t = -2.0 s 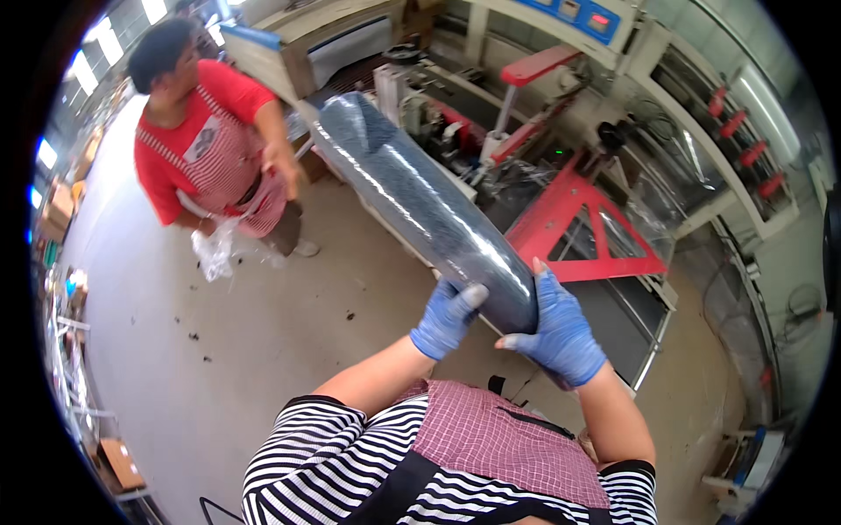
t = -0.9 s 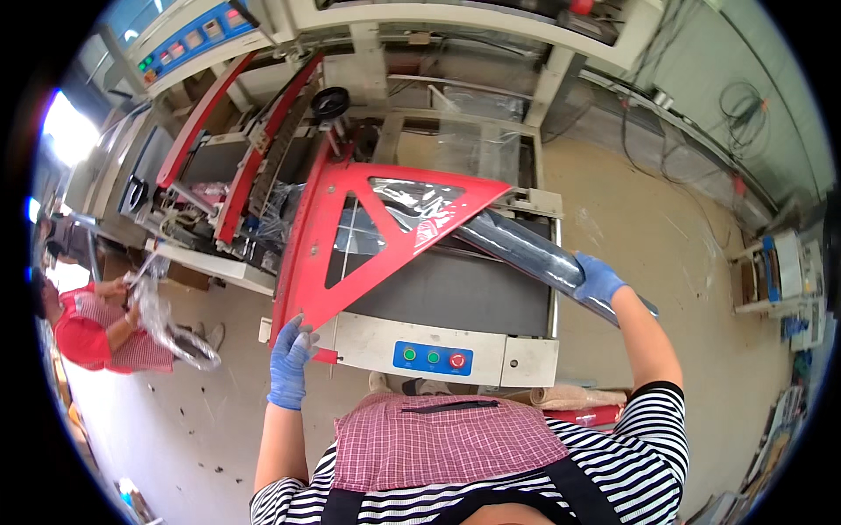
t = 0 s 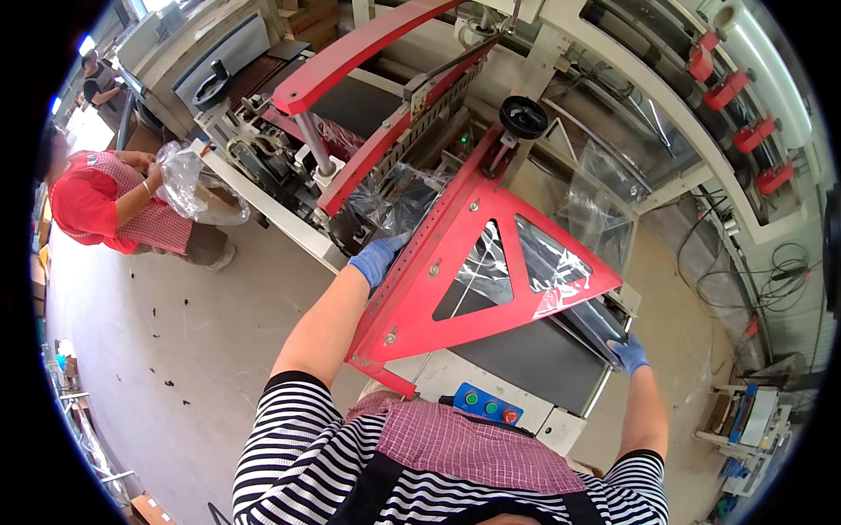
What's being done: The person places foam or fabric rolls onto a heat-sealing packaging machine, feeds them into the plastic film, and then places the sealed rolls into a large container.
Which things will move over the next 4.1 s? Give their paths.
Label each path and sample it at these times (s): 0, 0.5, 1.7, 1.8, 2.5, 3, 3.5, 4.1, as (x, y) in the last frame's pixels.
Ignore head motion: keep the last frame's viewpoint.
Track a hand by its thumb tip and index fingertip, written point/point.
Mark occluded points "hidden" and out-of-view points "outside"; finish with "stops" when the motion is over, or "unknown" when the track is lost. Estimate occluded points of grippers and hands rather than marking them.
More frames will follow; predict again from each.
dark gray rolled mat: (532, 256) (492, 251) (448, 218) hidden hidden hidden hidden (317, 124)
crimson rolled mat with gold emblem and gray backing: (549, 489) (549, 489) (549, 489) (549, 489) (549, 489) (573, 486) (637, 411) (569, 290)
left hand: (407, 232)/(417, 243) (411, 236)/(420, 242) (393, 235)/(399, 235) (369, 212)/(381, 215) (493, 267)/(486, 243) (535, 370)/(542, 356) (472, 341)/(478, 330) (355, 264)/(357, 260)
right hand: (609, 342)/(626, 332) (587, 347)/(604, 332) (501, 492)/(505, 490) (500, 480)/(500, 479) (544, 486)/(542, 495) (571, 481)/(567, 477) (627, 430)/(649, 408) (606, 342)/(625, 306)

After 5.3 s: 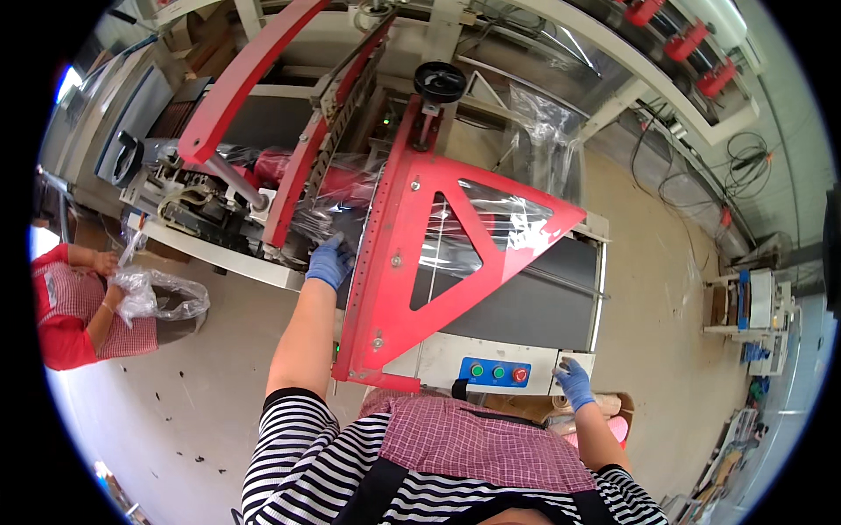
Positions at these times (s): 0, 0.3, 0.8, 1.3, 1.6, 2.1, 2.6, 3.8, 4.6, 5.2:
crimson rolled mat with gold emblem and gray backing: (335, 184) (294, 170) hidden hidden hidden hidden hidden hidden (196, 168) (196, 168)
pink perforated rolled mat: (615, 428) (615, 428) (615, 428) (611, 453) (608, 450) stops
light blue bumpy rolled mat: (567, 491) (567, 491) (567, 491) (567, 491) (567, 491) (572, 494) (588, 479) (588, 479) hidden hidden
dark red ribbed rolled mat: (556, 506) (556, 506) (556, 506) (556, 506) (556, 506) (556, 506) (544, 510) (566, 524) (716, 348) (229, 425)
left hand: (341, 231)/(344, 235) (328, 233)/(332, 230) (304, 226)/(314, 232) (416, 246)/(408, 219) (545, 302)/(539, 278) (587, 350)/(577, 332) (566, 357)/(566, 339) (571, 524)/(586, 518) (714, 456)/(744, 369) (197, 411)/(208, 367)
right hand: (552, 369)/(562, 356) (540, 413)/(545, 404) (522, 452)/(524, 452) (567, 441)/(570, 458) (569, 435)/(569, 449) (555, 486)/(555, 501) (524, 516)/outside (591, 498)/(585, 485) (682, 402)/(670, 371) (631, 201)/(625, 177)

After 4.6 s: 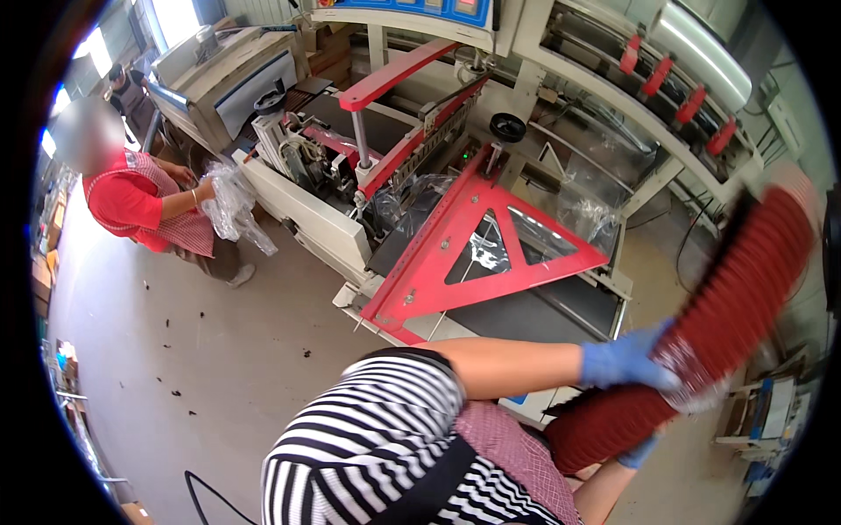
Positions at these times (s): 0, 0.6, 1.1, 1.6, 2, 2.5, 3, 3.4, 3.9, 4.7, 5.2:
dark red ribbed rolled mat: (690, 348) (288, 280) (391, 182) (656, 298) (653, 350) (618, 357) (613, 335) (594, 312) (567, 283) (521, 250) (477, 236)
left hand: (674, 388)/(702, 330) (279, 249)/(303, 234) (375, 237)/(400, 196) (653, 334)/(651, 267) (638, 345)/(643, 339) (610, 347)/(600, 350) (588, 333)/(583, 336) (529, 275)/(535, 278) (511, 301)/(510, 286) (477, 277)/(490, 269) (497, 326)/(503, 334)
right hand: (660, 419)/(654, 395) (605, 202)/(609, 195) (514, 220)/(519, 164) (693, 346)/(653, 324) (670, 397)/(660, 352) (631, 386)/(641, 355) (637, 356)/(635, 328) (623, 327)/(614, 297) (594, 305)/(584, 276) (584, 304)/(593, 272) (569, 311)/(583, 284)

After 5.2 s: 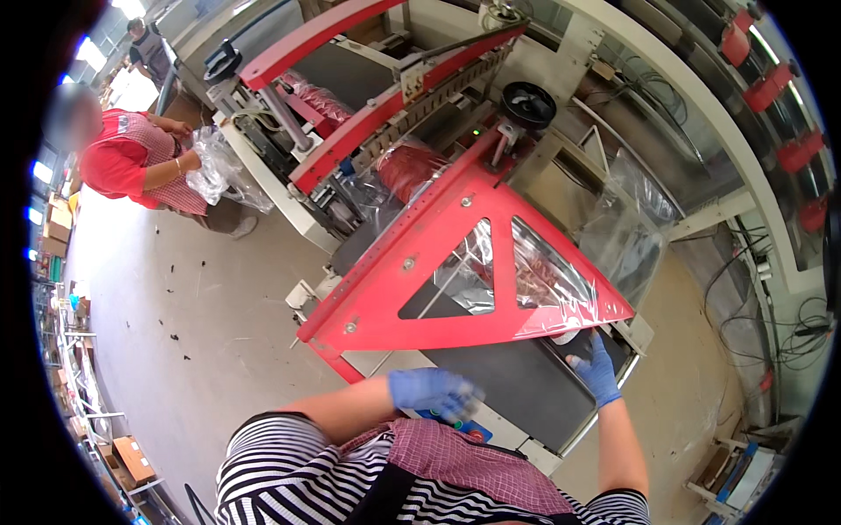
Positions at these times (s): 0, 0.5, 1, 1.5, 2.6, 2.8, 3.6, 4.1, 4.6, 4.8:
dark red ribbed rolled mat: (480, 236) (416, 177) (394, 151) (365, 131) hidden hidden hidden hidden hidden hidden
left hand: (461, 377)/(467, 386) (396, 208)/(402, 215) (392, 207)/(393, 213) (398, 209)/(400, 213) (372, 206)/(379, 198) (488, 326)/(503, 286) outside/(493, 521) outside outside outside
right hand: (567, 360)/(595, 327) (563, 378)/(584, 352) (551, 392)/(568, 370) (541, 408)/(559, 390) outside outside outside outside outside outside

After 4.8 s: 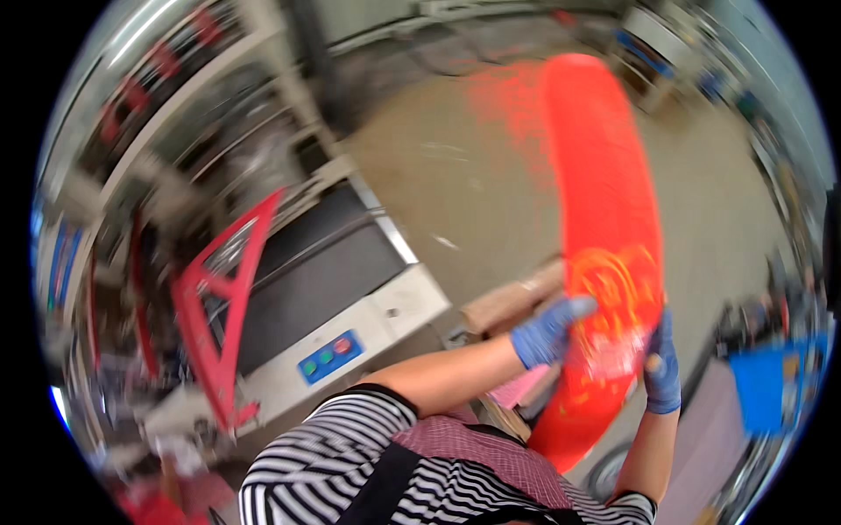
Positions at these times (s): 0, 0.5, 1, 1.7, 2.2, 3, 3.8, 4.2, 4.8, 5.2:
bright red rolled mat with gold print: (607, 295) (283, 208) (367, 197) (310, 218) (256, 251) (219, 284) (214, 302) (199, 316) (177, 334) (174, 342)
left hand: (592, 301)/(614, 287) (232, 239)/(291, 184) (315, 242)/(329, 243) (209, 342)/(210, 338) (208, 348)/(216, 346) (220, 350)/(225, 348) (210, 337)/(215, 339) stops
right hand: (661, 363)/(651, 289) (464, 284)/(470, 211) (448, 191)/(417, 171) (358, 202)/(332, 191) (319, 241)/(297, 211) (326, 244)/(305, 222) (336, 257)/(321, 238) (346, 267)/(333, 247) (381, 292)/(375, 269) (423, 322)/(422, 299)

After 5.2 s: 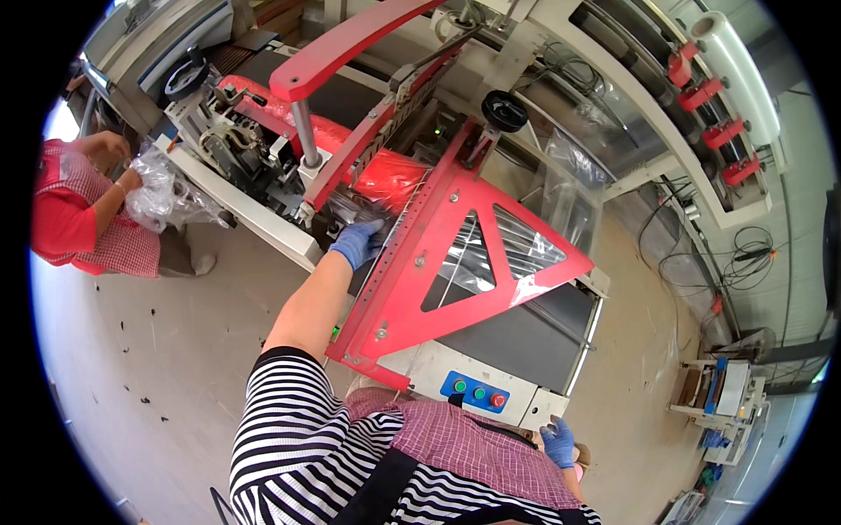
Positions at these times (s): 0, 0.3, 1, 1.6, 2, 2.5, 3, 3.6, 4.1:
light blue bumpy rolled mat: hidden hidden (490, 503) (538, 522) (586, 432) (545, 307) (504, 270) (447, 243) (407, 208)
bright red rolled mat with gold print: (335, 151) (315, 135) hidden hidden (252, 119) stops
left hand: (380, 217)/(381, 222) (366, 217)/(367, 223) (518, 346)/(524, 322) (489, 422)/(495, 413) (455, 382)/(464, 371) (318, 311)/(322, 298) (358, 237)/(372, 251) (360, 231)/(371, 239) (345, 229)/(351, 234)
right hand: (541, 429)/(551, 416) (532, 452)/(543, 443) (479, 523)/outside outside/(525, 519) (580, 446)/(592, 426) (555, 314)/(555, 290) (537, 304)/(546, 278) (542, 388)/(553, 375) (525, 458)/(530, 451)

